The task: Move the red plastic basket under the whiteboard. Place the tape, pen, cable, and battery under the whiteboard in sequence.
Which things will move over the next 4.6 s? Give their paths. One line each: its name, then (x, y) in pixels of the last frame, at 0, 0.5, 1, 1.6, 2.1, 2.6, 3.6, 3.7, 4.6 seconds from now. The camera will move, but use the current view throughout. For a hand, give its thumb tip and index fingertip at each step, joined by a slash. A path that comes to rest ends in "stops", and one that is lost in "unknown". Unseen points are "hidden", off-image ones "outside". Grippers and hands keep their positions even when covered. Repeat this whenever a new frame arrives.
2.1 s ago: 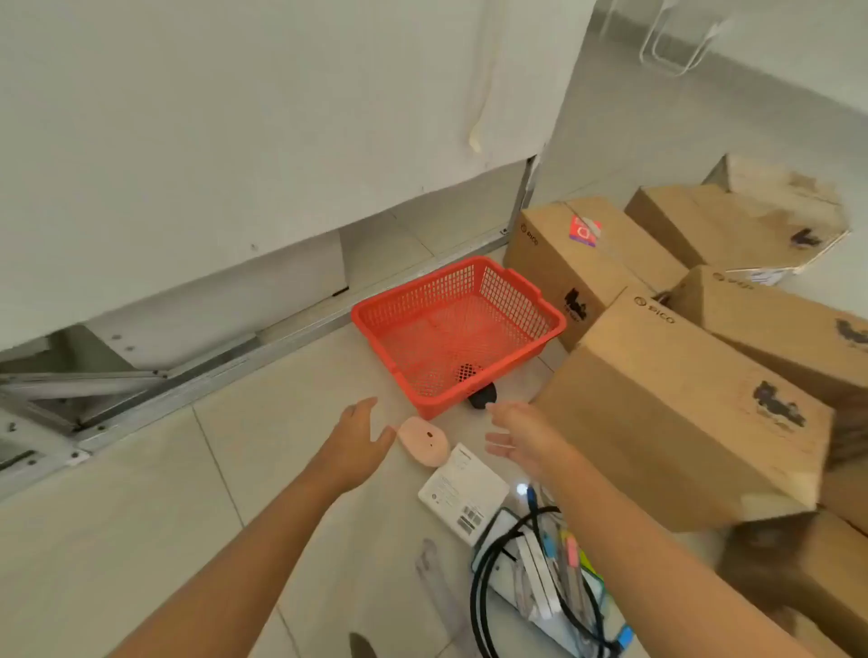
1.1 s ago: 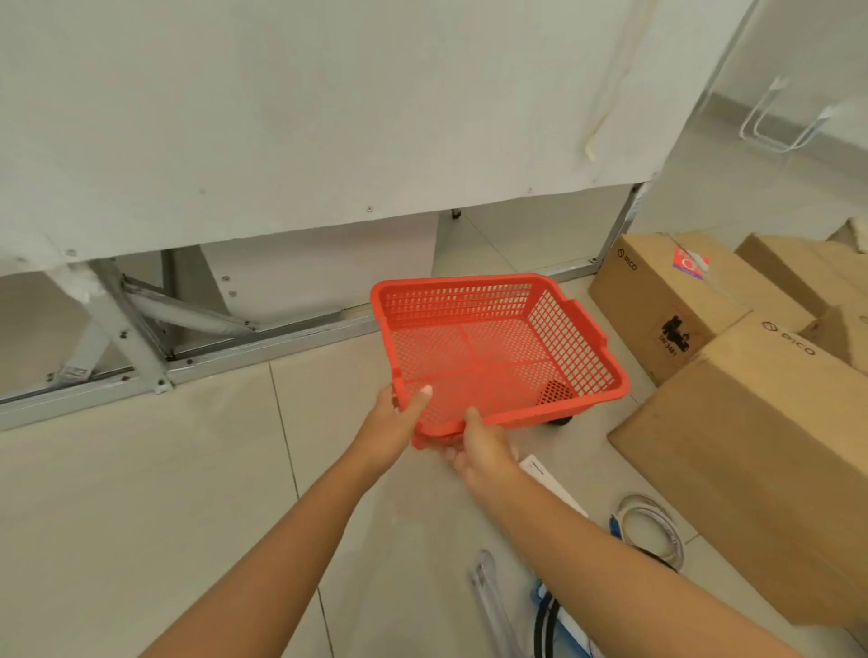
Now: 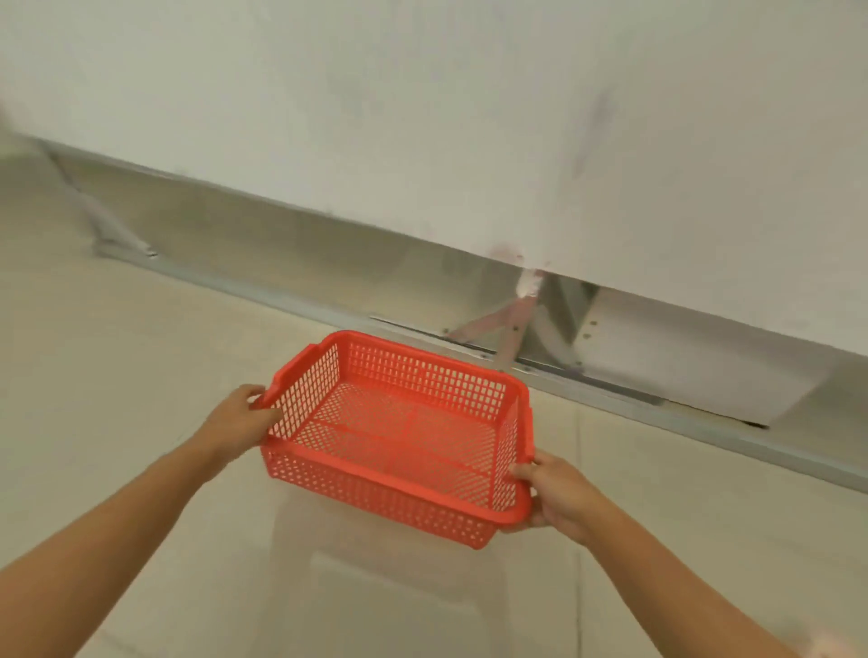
red plastic basket: (400, 434) (254, 434) (35, 418) outside (8, 292) outside hidden hidden hidden
left hand: (275, 416)/(266, 393) (194, 490)/(197, 488) (69, 483)/(66, 484) outside/(3, 406) (45, 356)/(53, 337) (163, 358)/(150, 328) outside outside outside
right hand: (509, 475)/(495, 458) (390, 439)/(403, 413) (195, 441)/(196, 392) (123, 370)/(105, 323) (131, 352)/(122, 302) (239, 347)/(228, 297) outside outside outside

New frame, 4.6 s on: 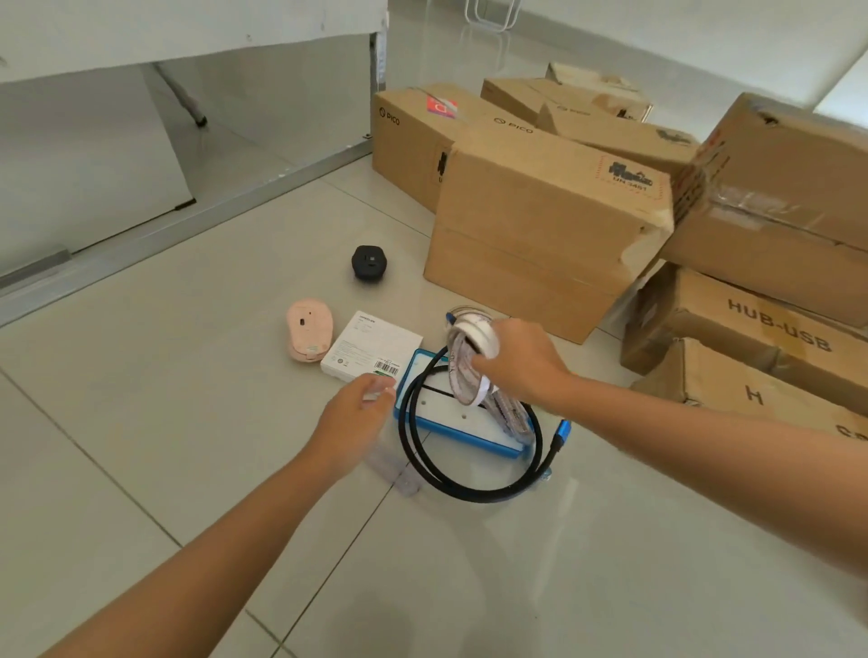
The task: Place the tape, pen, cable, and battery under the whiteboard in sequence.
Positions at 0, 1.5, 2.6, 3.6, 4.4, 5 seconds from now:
stack of white tape rolls: (471, 355) (391, 442) (389, 446) (381, 416) (320, 373) (226, 336)
pair of white tape rolls: (474, 326) (474, 326) (474, 326) (474, 326) (452, 318) (255, 291)
left hand: (391, 387)/(399, 374) (363, 385)/(395, 400) (376, 386)/(400, 413) (395, 372)/(400, 377) (320, 348)/(343, 343) (243, 319)/(268, 322)
right hand: (473, 352)/(477, 346) (372, 423)/(372, 416) (391, 426)/(375, 436) (478, 361)/(502, 351) (452, 335)/(457, 336) (263, 309)/(253, 310)

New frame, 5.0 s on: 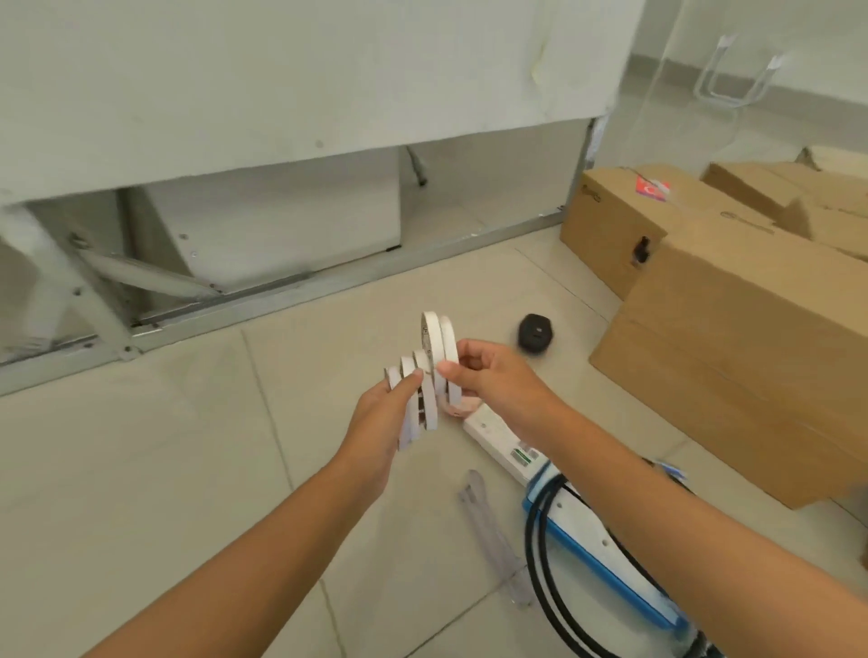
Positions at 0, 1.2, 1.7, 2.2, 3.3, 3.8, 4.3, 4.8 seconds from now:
stack of white tape rolls: (411, 396) outside outside outside stops
pair of white tape rolls: (441, 355) outside outside outside stops
bunch of clear utility knives with colored sliders: hidden hidden hidden hidden (655, 516) (662, 515) (668, 518) (685, 509)
left hand: (420, 371)/(438, 377) outside outside outside (566, 507)/(548, 470) (547, 511)/(545, 486) (505, 535)/(469, 503) (485, 533)/(471, 501)
right hand: (439, 367)/(431, 366) outside outside outside (640, 525)/(686, 523) (642, 529)/(658, 522) (648, 514)/(661, 491) (655, 504)/(671, 481)

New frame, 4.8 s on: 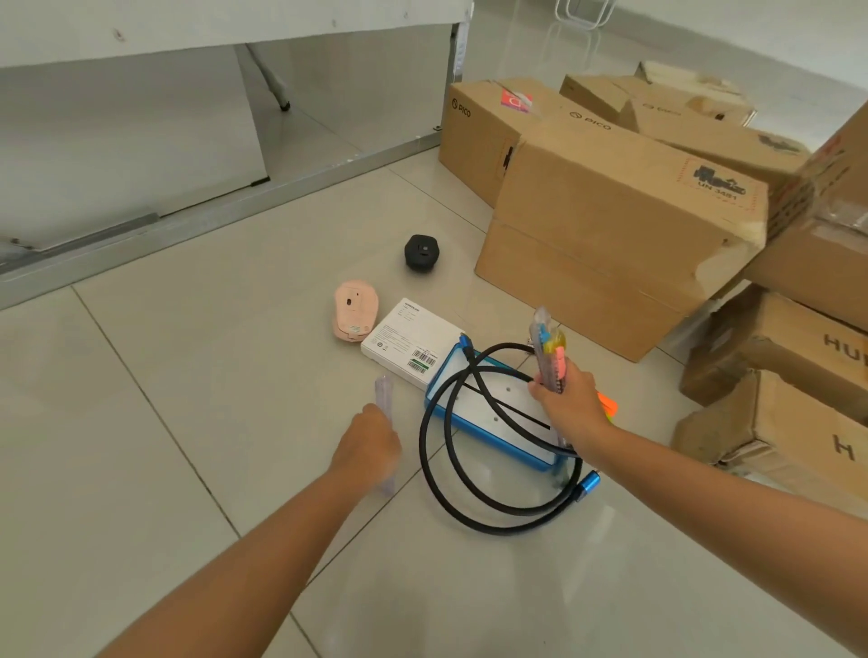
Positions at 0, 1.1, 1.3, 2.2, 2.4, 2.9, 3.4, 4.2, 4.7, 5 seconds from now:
clear utility knife: (385, 431) outside outside hidden hidden hidden hidden hidden hidden hidden
bunch of clear utility knives with colored sliders: (553, 373) outside outside outside outside hidden hidden hidden hidden hidden
coiled black cable with blue plugs: (502, 441) (502, 441) (502, 441) (502, 441) (502, 441) (502, 441) (502, 441) (505, 440) (515, 458) (510, 431)
left hand: (391, 438)/(376, 415) outside outside outside outside (166, 427)/(155, 366) (427, 430)/(398, 414) (466, 430)/(444, 420) (460, 446)/(452, 433) (445, 431)/(436, 405)
right hand: (531, 376)/(543, 356) outside outside outside outside (340, 443)/(298, 390) (552, 369)/(568, 355) (557, 427)/(564, 428) (569, 477)/(613, 471) (581, 432)/(589, 419)

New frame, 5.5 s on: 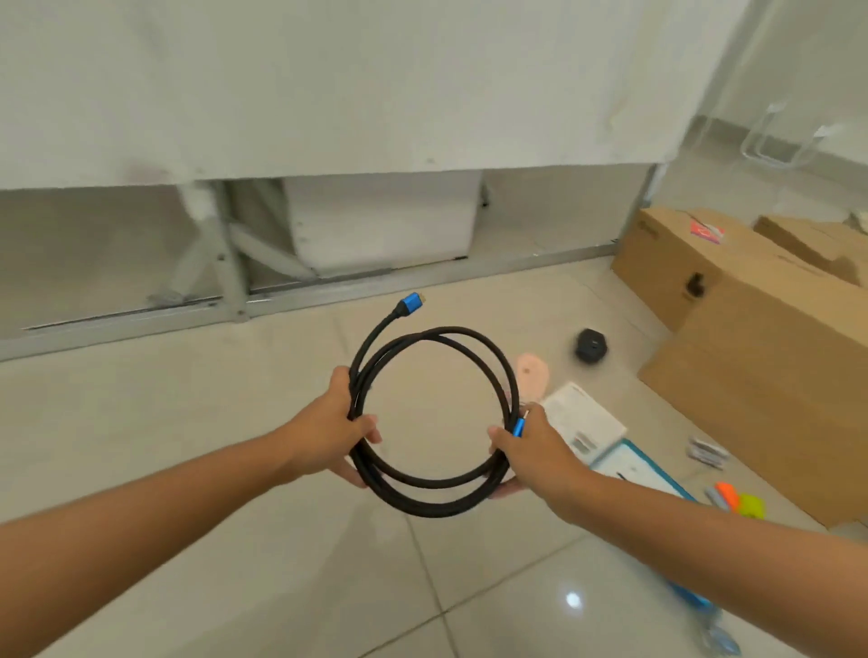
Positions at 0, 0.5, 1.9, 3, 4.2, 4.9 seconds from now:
coiled black cable with blue plugs: (434, 421) (35, 508) outside stops
yellow highlighter: (750, 506) (750, 506) (750, 506) (750, 506) (626, 490) (374, 432)
orange highlighter: (728, 497) (728, 497) (728, 497) (728, 497) (741, 519) (463, 404)
left hand: (376, 415)/(372, 390) outside (137, 454)/(125, 408) (654, 473)/(641, 448) (642, 479)/(640, 478) (380, 446)/(389, 414)
right hand: (493, 428)/(504, 418) (95, 483)/(116, 445) (261, 432)/(257, 412) (748, 509)/(794, 552) (732, 531)/(750, 526) (454, 418)/(462, 405)

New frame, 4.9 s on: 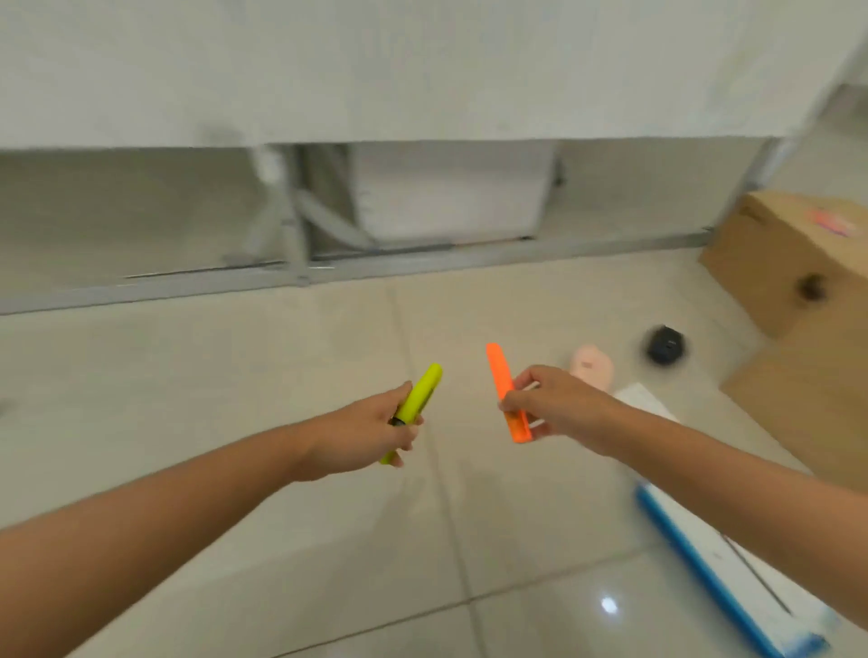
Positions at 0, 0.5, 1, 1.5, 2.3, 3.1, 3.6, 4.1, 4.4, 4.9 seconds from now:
yellow highlighter: (412, 410) outside outside outside hidden hidden hidden hidden hidden hidden
orange highlighter: (509, 392) outside outside outside hidden hidden hidden hidden hidden hidden
pair of silver-blue batteries: hidden hidden hidden hidden hidden (795, 472) (785, 473) (813, 475) (743, 492) (719, 513)
silver-blue batteries: (834, 539) (834, 539) (834, 539) (834, 539) (834, 539) (834, 539) (834, 539) (834, 539) (834, 539) (788, 562)
left hand: (417, 425)/(430, 394) outside outside outside (340, 358)/(334, 289) (652, 472)/(650, 433) (743, 500)/(750, 464) (772, 463)/(784, 476) (730, 476)/(744, 496) (706, 501)/(713, 524)
right hand: (498, 406)/(507, 393) outside outside outside (400, 397)/(404, 337) (785, 490)/(781, 469) (773, 480)/(781, 462) (763, 473)/(779, 492) (776, 489)/(747, 470) (747, 543)/(753, 564)

